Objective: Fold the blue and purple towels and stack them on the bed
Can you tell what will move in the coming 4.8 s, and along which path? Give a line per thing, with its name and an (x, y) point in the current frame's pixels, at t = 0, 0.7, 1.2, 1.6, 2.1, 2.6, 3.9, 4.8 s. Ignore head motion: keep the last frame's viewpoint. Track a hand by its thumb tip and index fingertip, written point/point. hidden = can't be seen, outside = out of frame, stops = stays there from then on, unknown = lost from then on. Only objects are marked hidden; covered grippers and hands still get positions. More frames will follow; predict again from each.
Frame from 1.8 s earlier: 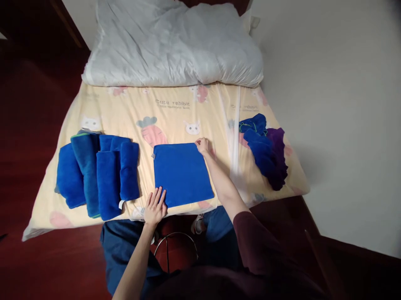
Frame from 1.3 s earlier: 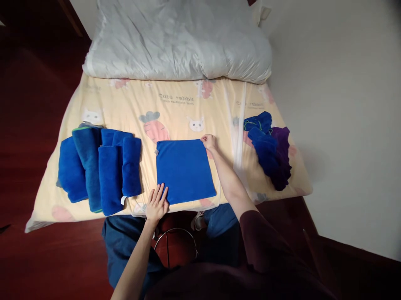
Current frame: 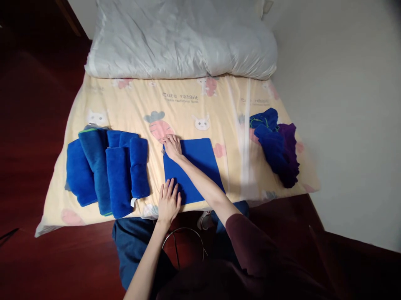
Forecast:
blue square towel: (194, 167) (193, 169) (193, 171) (193, 169) (195, 168) (194, 173) (196, 177) (195, 182)
left hand: (179, 193)/(180, 180) (180, 150)/(175, 140) (188, 154)/(183, 143) (182, 163)/(178, 152) (193, 184)/(191, 171) (177, 200)/(173, 185) (170, 199)/(166, 191) (164, 208)/(170, 202)
right hand: (165, 142)/(162, 140) (198, 148)/(199, 139) (194, 152)/(196, 141) (206, 162)/(207, 151) (194, 180)/(191, 169) (212, 185)/(213, 173) (223, 193)/(225, 190) (224, 203)/(215, 196)

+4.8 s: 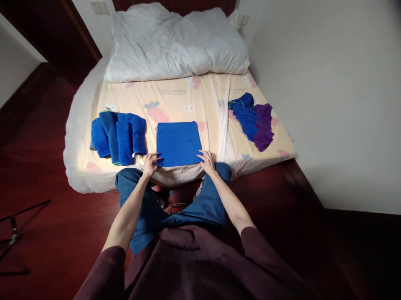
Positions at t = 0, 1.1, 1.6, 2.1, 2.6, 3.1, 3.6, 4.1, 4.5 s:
left hand: (156, 163)/(161, 160) (158, 159)/(159, 158) (158, 155)/(156, 160) (159, 155)/(157, 155) (166, 168)/(169, 159) (161, 155)/(162, 156) (160, 153)/(162, 155) (160, 158)/(156, 154) (158, 158)/(158, 157)
right hand: (203, 161)/(196, 156) (200, 156)/(200, 156) (200, 151)/(204, 157) (199, 150)/(201, 155) (195, 165)/(189, 159) (199, 153)/(198, 152) stops

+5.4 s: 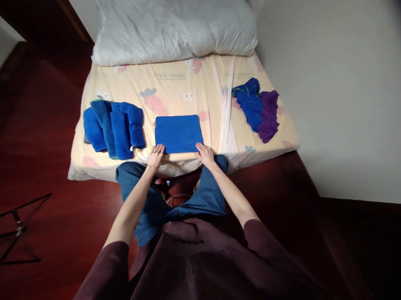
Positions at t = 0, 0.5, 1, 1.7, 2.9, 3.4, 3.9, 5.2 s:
blue square towel: (179, 134) (178, 142) (178, 140) (179, 142) (178, 142) (178, 141) (179, 145) (179, 146)
left hand: (160, 153)/(165, 146) (157, 161)/(164, 154) (155, 158)/(159, 154) (156, 152)/(155, 152) (161, 161)/(163, 150) (158, 156)/(163, 149) (155, 162)/(162, 155) (157, 159)/(156, 152)
right hand: (198, 152)/(194, 145) (201, 156)/(193, 152) (203, 153)/(199, 150) (202, 147)/(202, 148) (198, 157)/(194, 149) (198, 153)/(193, 147) (204, 157)/(196, 151) (201, 153)/(203, 144)

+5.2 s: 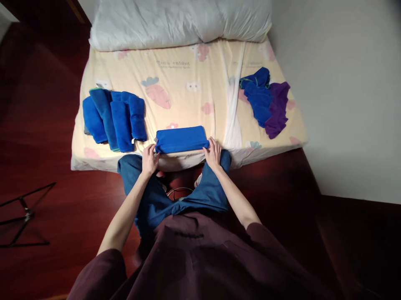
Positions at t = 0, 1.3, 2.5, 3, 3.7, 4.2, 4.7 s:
left hand: (159, 153)/(157, 145) (160, 151)/(165, 141) (156, 154)/(159, 146) (157, 149)/(156, 149) (157, 150)/(153, 142) (164, 154)/(164, 143) (160, 157)/(158, 150)
right hand: (204, 147)/(207, 139) (201, 147)/(195, 138) (205, 148)/(201, 142) (204, 140)/(204, 139) (202, 144)/(203, 134) (197, 147)/(194, 138) (200, 139)/(197, 136)

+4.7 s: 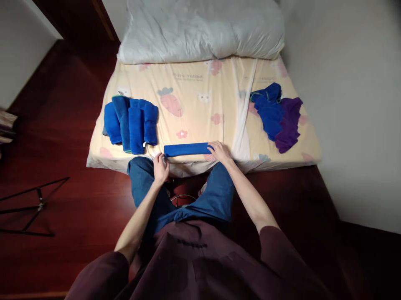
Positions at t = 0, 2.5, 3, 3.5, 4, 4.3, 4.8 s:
blue square towel: (187, 149) (154, 123) (156, 119) (152, 116) (145, 115) (148, 113) (150, 121)
purple towel: (289, 124) (289, 124) (289, 124) (289, 124) (289, 124) (289, 124) (293, 113)
left hand: (169, 161)/(167, 154) (156, 118)/(152, 116) (157, 117)/(140, 105) (158, 122)/(155, 115) (157, 127)/(160, 125) (164, 131)/(170, 127) (182, 144)/(193, 137)

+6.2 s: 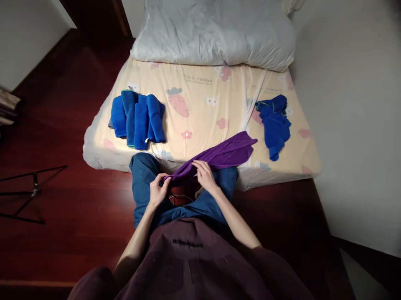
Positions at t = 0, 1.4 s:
purple towel: (219, 155) (204, 169)
right hand: (199, 170)/(190, 165) (210, 164)/(207, 161)

